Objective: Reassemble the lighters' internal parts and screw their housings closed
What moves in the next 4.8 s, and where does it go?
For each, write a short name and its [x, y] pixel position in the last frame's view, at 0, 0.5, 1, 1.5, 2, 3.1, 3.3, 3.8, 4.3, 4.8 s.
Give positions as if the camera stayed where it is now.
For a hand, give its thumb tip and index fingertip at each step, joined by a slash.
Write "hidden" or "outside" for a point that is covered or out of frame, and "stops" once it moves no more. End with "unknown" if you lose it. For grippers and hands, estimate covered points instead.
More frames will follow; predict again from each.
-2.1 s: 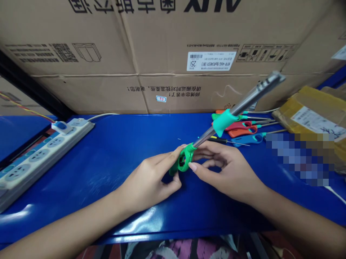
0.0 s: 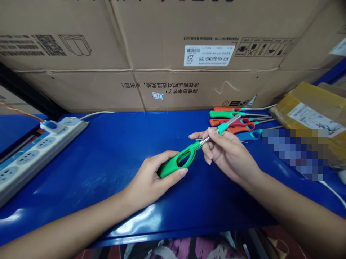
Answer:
green lighter body with metal nozzle: [187, 155] [181, 146] [182, 152] [183, 154] [183, 153] [178, 160] [179, 159] [178, 153] stops
green lighter housing cover half: [178, 163] [177, 156] [181, 167] [184, 170] [182, 171] [185, 175] stops
left hand: [186, 170]/[185, 159] [181, 158]/[184, 150] [186, 172]/[188, 157] [189, 174]/[189, 159] [187, 173]/[188, 158] [174, 160]/[179, 151] [175, 159]/[176, 152] [172, 151]/[175, 148] [172, 156]/[176, 148] [171, 157]/[175, 148]
right hand: [208, 128]/[204, 139] [181, 158]/[180, 147] [183, 163]/[177, 151] [185, 165]/[176, 153] [185, 162]/[180, 152] [205, 165]/[205, 162] [198, 165]/[200, 161] [196, 158]/[194, 156] [197, 153]/[194, 153] [197, 152]/[193, 153]

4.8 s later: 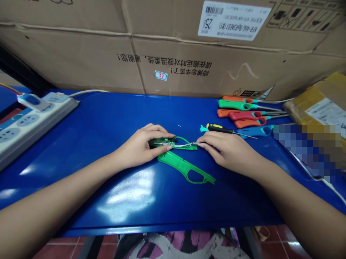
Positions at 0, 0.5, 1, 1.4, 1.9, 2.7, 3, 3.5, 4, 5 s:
small teal trigger piece: [204, 129] [204, 129] [204, 129] [204, 129] [201, 131] [182, 148] [181, 144] [181, 145] [185, 146] [183, 147]
left hand: [172, 147]/[178, 137] [171, 147]/[177, 137] [171, 147]/[177, 138] [174, 149]/[182, 140] [172, 147]/[179, 139] [179, 154]/[182, 147] [176, 147]/[179, 147] [178, 150]/[180, 143] [174, 150]/[182, 143] [176, 151]/[182, 146]
right hand: [202, 145]/[197, 145] [202, 150]/[195, 148] [202, 148]/[193, 149] [205, 139]/[200, 137] [203, 133]/[202, 131] [188, 156]/[185, 153] [187, 150]/[184, 146] [189, 151]/[186, 152] [193, 149]/[191, 152] [191, 152]/[192, 156]

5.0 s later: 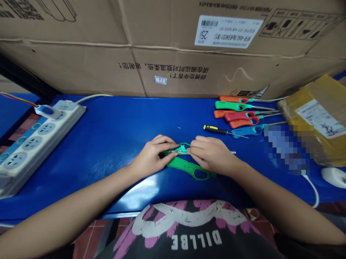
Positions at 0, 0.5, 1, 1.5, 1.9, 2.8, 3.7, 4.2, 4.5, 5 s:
right hand: [190, 152]/[191, 155] [190, 152]/[190, 154] [199, 153]/[201, 151] [200, 154]/[200, 152] [194, 154]/[194, 153] [191, 152]/[189, 153] [191, 154]/[187, 156] [190, 153]/[185, 153] [186, 154]/[184, 153] [184, 157]/[184, 155]

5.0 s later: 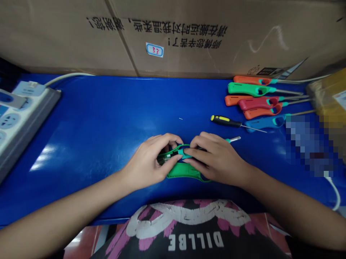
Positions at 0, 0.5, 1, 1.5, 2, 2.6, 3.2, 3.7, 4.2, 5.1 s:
green lighter body with metal nozzle: [182, 152] [182, 151] [182, 153] [184, 150] [186, 148] [187, 144] [187, 144] [189, 147] stops
small teal trigger piece: [182, 153] [182, 153] [181, 154] [187, 147] [189, 148] [189, 145] [189, 144] [192, 150] [193, 147] [195, 144]
left hand: [180, 156]/[182, 146] [173, 148]/[181, 144] [184, 160]/[187, 147] [179, 153]/[184, 139] [178, 157]/[183, 145] [177, 152]/[184, 147] [178, 151]/[186, 149] [178, 156]/[186, 153] [180, 156]/[187, 147] [181, 157]/[189, 139]
right hand: [185, 159]/[185, 154] [185, 157]/[187, 155] [187, 156]/[185, 153] [191, 152]/[189, 148] [196, 148]/[197, 148] [195, 148]/[195, 149] [192, 147]/[189, 148] [194, 153]/[193, 152] [193, 145]/[197, 151] [197, 141]/[201, 147]

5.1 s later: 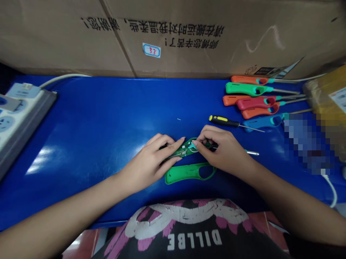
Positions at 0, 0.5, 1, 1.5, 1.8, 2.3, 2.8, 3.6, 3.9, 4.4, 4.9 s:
small teal trigger piece: [193, 145] [192, 146] [187, 144] [185, 145] [186, 145] [188, 146] [189, 147] [189, 146] [189, 147] [185, 147] [184, 148]
left hand: [179, 158]/[188, 140] [180, 158]/[191, 144] [174, 154]/[186, 143] [173, 156]/[186, 144] [173, 156]/[185, 142] [171, 156]/[186, 150] [172, 156]/[186, 151] [173, 157]/[186, 145] [173, 156]/[187, 144] [177, 151]/[183, 143] [176, 150]/[186, 145]
right hand: [195, 142]/[200, 148] [192, 143]/[197, 148] [192, 149]/[192, 148] [191, 149]/[191, 151] [191, 150]/[191, 149] [198, 152]/[193, 147] [202, 154]/[199, 156] [191, 152]/[193, 149] [190, 149]/[192, 151] [187, 149]/[187, 150] [186, 149]/[187, 154]

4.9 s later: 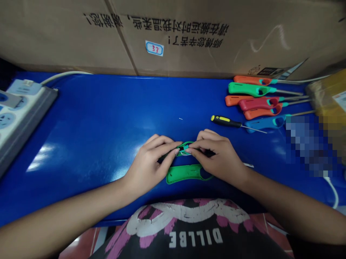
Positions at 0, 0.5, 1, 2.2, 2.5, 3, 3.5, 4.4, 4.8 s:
green lighter body with metal nozzle: [185, 149] [185, 143] [186, 144] [182, 140] [182, 141] [182, 142] [183, 143] [184, 144] [186, 145]
small teal trigger piece: [186, 147] [185, 145] [184, 144] [178, 139] [180, 142] [181, 143] stops
left hand: [178, 150]/[188, 145] [175, 146]/[181, 140] [175, 146]/[180, 140] [170, 140]/[178, 132] [170, 144]/[180, 137] [170, 145]/[180, 138] [171, 143]/[181, 138] [170, 152]/[188, 146] [168, 153]/[186, 145]
right hand: [188, 149]/[189, 154] [197, 148]/[196, 139] [193, 151]/[196, 141] [200, 148]/[194, 142] [196, 150]/[192, 147] [193, 156]/[191, 154] [190, 145]/[186, 149] [194, 147]/[189, 149] [205, 156]/[206, 150]

